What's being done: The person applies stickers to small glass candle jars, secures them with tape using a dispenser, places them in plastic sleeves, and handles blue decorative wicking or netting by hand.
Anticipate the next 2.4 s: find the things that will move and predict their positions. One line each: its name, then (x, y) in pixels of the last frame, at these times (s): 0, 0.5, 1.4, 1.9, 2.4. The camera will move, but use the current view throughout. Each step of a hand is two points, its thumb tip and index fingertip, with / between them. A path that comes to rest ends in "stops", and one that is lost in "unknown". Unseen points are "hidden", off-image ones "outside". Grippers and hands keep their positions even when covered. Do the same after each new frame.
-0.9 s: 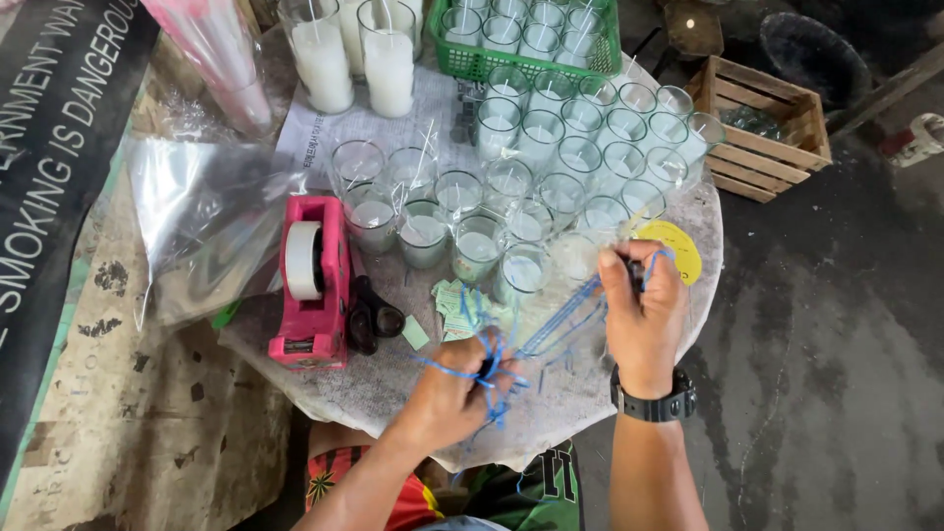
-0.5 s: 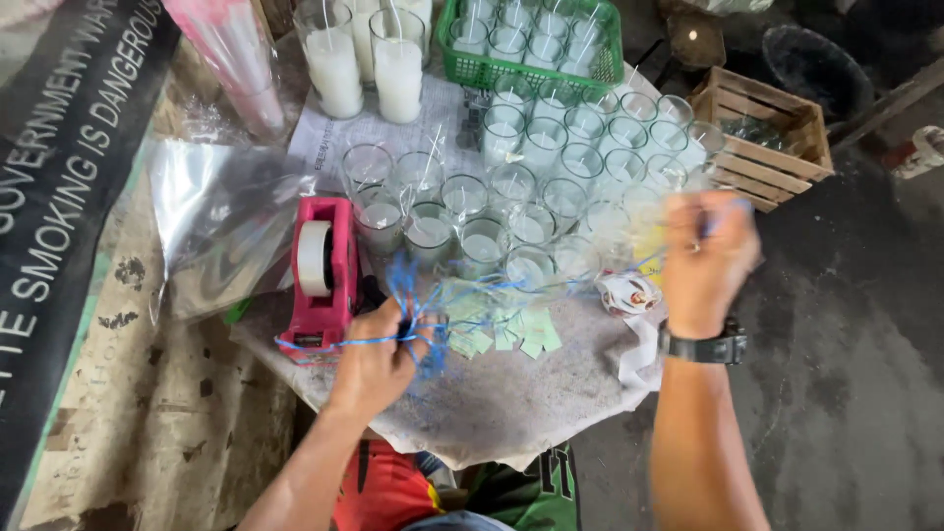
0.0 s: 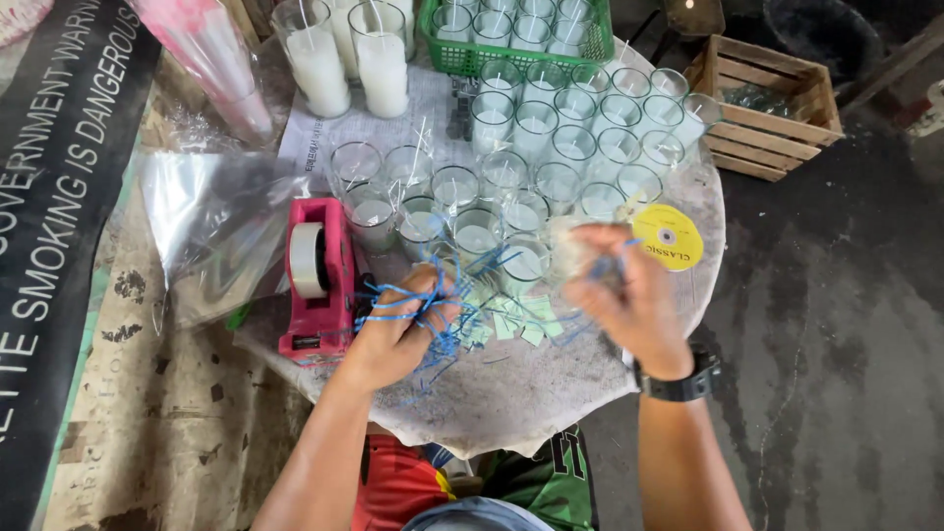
bunch of thin blue ribbon strands: (434, 310) (445, 310) (286, 224) (377, 253) (420, 248)
left hand: (458, 300)/(454, 304) (459, 299)/(460, 297) (297, 146)/(295, 154) (415, 223)/(414, 232) (445, 223)/(453, 235)
right hand: (564, 280)/(573, 235) (498, 332)/(510, 287) (515, 355)/(506, 297) (569, 297)/(576, 280) (460, 246)/(456, 188)

